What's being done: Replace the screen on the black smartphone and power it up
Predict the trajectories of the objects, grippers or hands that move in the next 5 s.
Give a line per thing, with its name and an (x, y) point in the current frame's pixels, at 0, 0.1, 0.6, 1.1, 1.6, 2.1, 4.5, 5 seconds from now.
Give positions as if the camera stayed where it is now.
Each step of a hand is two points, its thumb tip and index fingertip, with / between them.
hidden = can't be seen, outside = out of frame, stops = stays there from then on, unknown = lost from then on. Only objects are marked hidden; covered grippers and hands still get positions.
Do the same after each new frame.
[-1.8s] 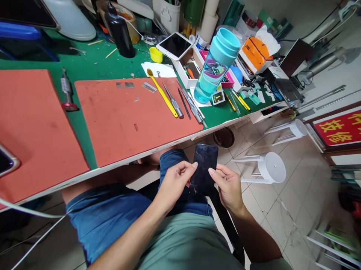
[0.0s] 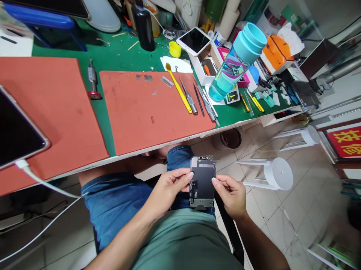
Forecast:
small black and yellow box: (232, 97) (232, 97) (232, 97) (232, 97) (232, 97) (232, 97) (250, 67) hidden
left hand: (195, 174)/(199, 171) (196, 174)/(200, 172) (200, 172)/(201, 171) (199, 168)/(201, 171) stops
right hand: (213, 180)/(211, 183) (213, 180)/(210, 183) (212, 175)/(210, 179) (213, 173)/(210, 176) (214, 172)/(210, 175) (214, 173)/(210, 176) (241, 81)/(240, 84) (263, 77)/(256, 98)

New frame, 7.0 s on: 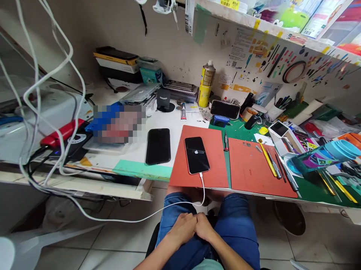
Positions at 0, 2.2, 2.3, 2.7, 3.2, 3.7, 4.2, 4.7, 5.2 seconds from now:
black smartphone with Apple boot logo: (197, 154) (197, 155) (197, 156) (198, 160) (206, 198) (204, 211) (205, 213) (196, 209) (196, 210)
white charging cable: (144, 219) (144, 219) (144, 219) (144, 219) (144, 219) (144, 219) (144, 219) (140, 239) (143, 240)
right hand: (184, 219)/(187, 217) (194, 170)/(209, 154) (195, 170)/(209, 154) (197, 175)/(213, 156) (208, 221)/(223, 196) (205, 242)/(228, 218) (204, 245)/(230, 220) (221, 250)/(219, 239) (222, 250)/(215, 246)

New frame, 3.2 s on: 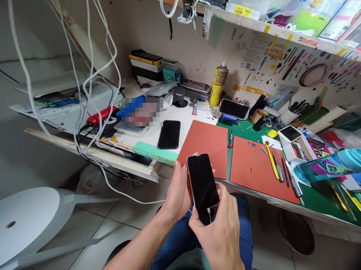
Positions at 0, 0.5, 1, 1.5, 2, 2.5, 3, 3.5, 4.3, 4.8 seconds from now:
black smartphone with Apple boot logo: (203, 184) (198, 193) (199, 195) (192, 191) (192, 192) (192, 191) (192, 191) (194, 193) (200, 198) (197, 193)
left hand: (180, 159)/(199, 156) (183, 164)/(201, 159) (184, 164)/(203, 160) (173, 166)/(191, 158) (174, 166)/(192, 159) (173, 167)/(189, 159) (175, 166)/(189, 157) (175, 169)/(192, 159) (182, 172)/(197, 164) (179, 169)/(191, 161)
right hand: (202, 203)/(218, 182) (197, 219)/(220, 201) (195, 221)/(221, 203) (210, 230)/(209, 221) (210, 228)/(205, 224) (209, 227)/(204, 224) (208, 227)/(204, 224) (209, 218)/(220, 214) (222, 198)/(225, 189) (229, 199)/(234, 188)

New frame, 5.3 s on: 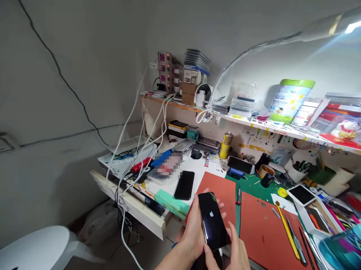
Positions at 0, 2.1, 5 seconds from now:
black smartphone with Apple boot logo: (213, 219) (217, 199) (217, 199)
left hand: (198, 193)/(209, 193) outside outside/(135, 266)
right hand: (211, 238)/(228, 222) outside (181, 225)/(178, 210)

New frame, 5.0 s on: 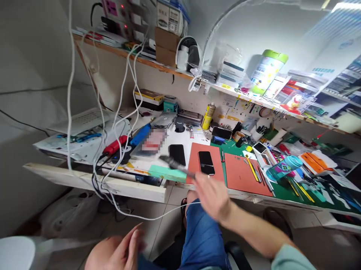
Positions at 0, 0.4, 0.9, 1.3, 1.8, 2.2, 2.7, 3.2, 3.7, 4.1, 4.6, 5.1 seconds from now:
black circuit board with white print: (176, 165) (187, 231) (204, 221) (203, 216) (204, 214) (205, 213) (206, 213) (206, 212) (206, 218) stops
left hand: (149, 232)/(149, 225) (182, 227)/(180, 223) (198, 216)/(201, 215) (194, 212)/(199, 208) (197, 212)/(199, 202) (198, 213)/(198, 202) (198, 213)/(196, 202) (199, 212)/(197, 201) (200, 208)/(201, 199) (202, 210)/(204, 201) stops
right hand: (193, 183)/(188, 173) (204, 255)/(200, 241) (217, 232)/(215, 247) (215, 227)/(211, 241) (216, 224)/(214, 238) (218, 223)/(216, 238) (218, 223)/(215, 238) (218, 223)/(216, 239) (209, 240)/(210, 257) (206, 243)/(207, 260) stops

